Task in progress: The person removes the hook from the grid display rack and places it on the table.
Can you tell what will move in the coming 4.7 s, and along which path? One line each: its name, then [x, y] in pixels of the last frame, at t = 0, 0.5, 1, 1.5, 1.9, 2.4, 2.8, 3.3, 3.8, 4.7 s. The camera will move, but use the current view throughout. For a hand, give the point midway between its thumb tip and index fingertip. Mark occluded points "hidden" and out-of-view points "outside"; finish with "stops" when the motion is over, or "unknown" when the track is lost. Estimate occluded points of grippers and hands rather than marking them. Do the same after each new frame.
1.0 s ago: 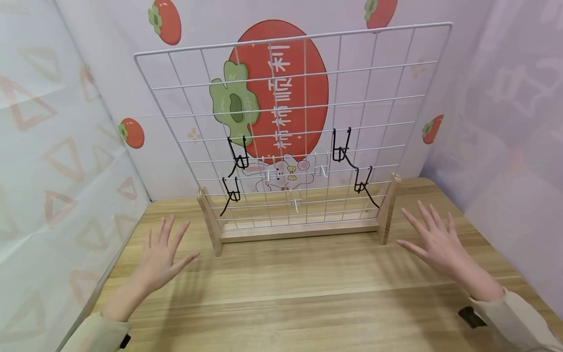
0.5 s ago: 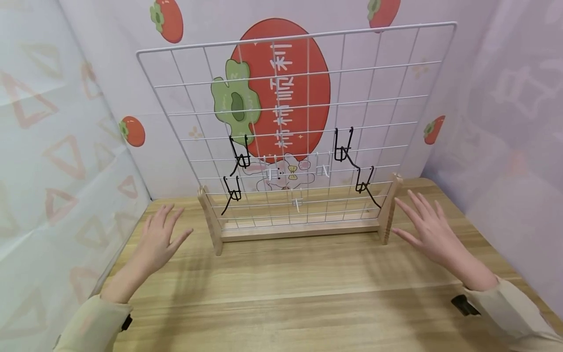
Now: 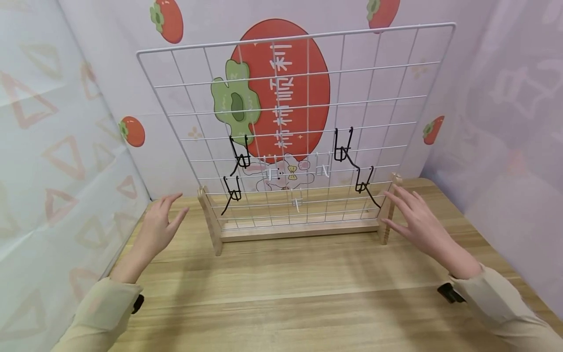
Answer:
black wire hook: [363, 187] [363, 187] [363, 187] [363, 187] [362, 189] [365, 188] [366, 182] [366, 183] [363, 199] [364, 226]
left hand: [182, 202] [187, 191] [192, 186] [197, 187] stops
right hand: [386, 206] [379, 201] [375, 200] [371, 198] [372, 197] [374, 189] [375, 182] [377, 183] [373, 201] [371, 227]

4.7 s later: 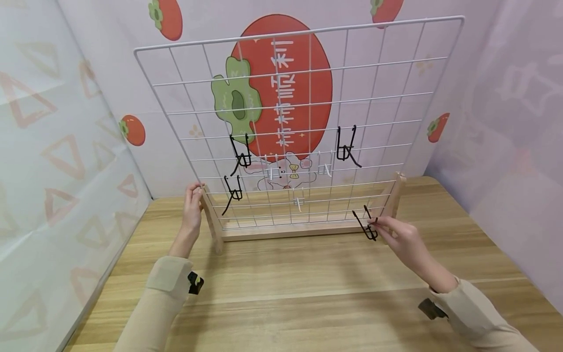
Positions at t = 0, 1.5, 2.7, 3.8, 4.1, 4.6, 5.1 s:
black wire hook: [368, 227] [380, 244] [376, 246] [374, 249] [375, 249] [376, 251] [381, 253]
right hand: [374, 228] [382, 244] [379, 252] [377, 263] [378, 264] [376, 264] [375, 251]

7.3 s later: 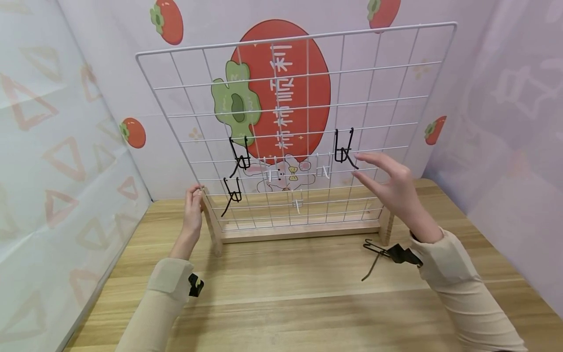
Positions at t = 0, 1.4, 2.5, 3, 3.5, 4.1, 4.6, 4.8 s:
black wire hook: [343, 154] [346, 152] [351, 145] [352, 156] [352, 175] [351, 192] [351, 203] [352, 207]
right hand: [357, 168] [360, 153] [363, 142] [365, 154] [362, 174] [358, 190] [359, 201] [360, 205]

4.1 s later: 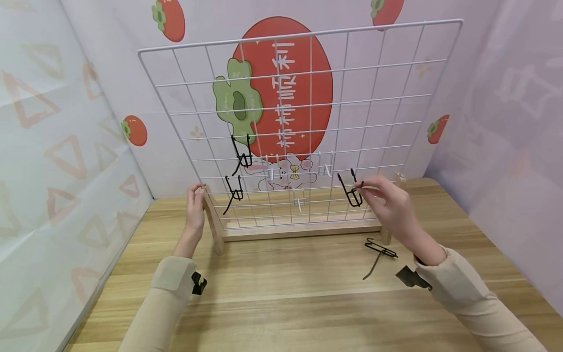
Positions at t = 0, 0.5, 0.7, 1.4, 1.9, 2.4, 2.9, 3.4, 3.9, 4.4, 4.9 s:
black wire hook: [353, 191] [354, 202] [354, 206] [356, 223] [356, 233] [357, 238] [359, 243] [359, 245] [354, 243] [351, 244] [351, 247]
right hand: [361, 189] [362, 200] [362, 204] [360, 218] [359, 227] [357, 232] [357, 237] [357, 241] [353, 247] [349, 254] [350, 260]

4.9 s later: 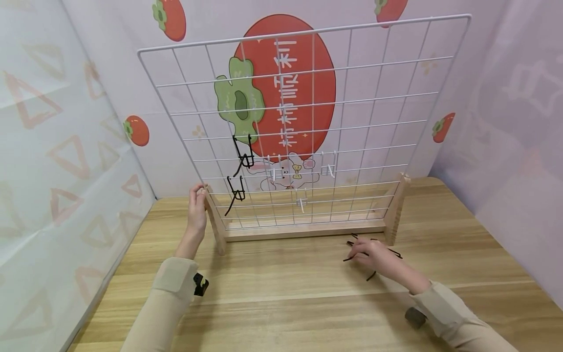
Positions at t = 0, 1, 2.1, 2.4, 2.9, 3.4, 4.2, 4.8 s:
right hand: [353, 261] [355, 272] [353, 263] [351, 253] [348, 234] [344, 214] [340, 187] [333, 178]

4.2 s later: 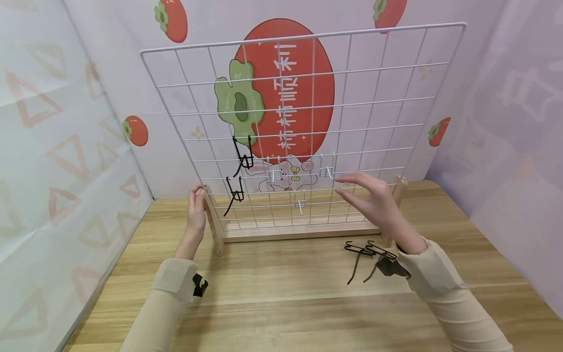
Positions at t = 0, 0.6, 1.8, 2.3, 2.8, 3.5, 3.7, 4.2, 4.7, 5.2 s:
white wire hook: [328, 170] [328, 170] [328, 172] [328, 170] [328, 166] [331, 165] [331, 169] [329, 180] [329, 194] [329, 210]
right hand: [339, 188] [331, 179] [328, 179] [329, 172] [328, 167] [334, 168] [333, 172] [333, 184] [331, 197] [332, 212]

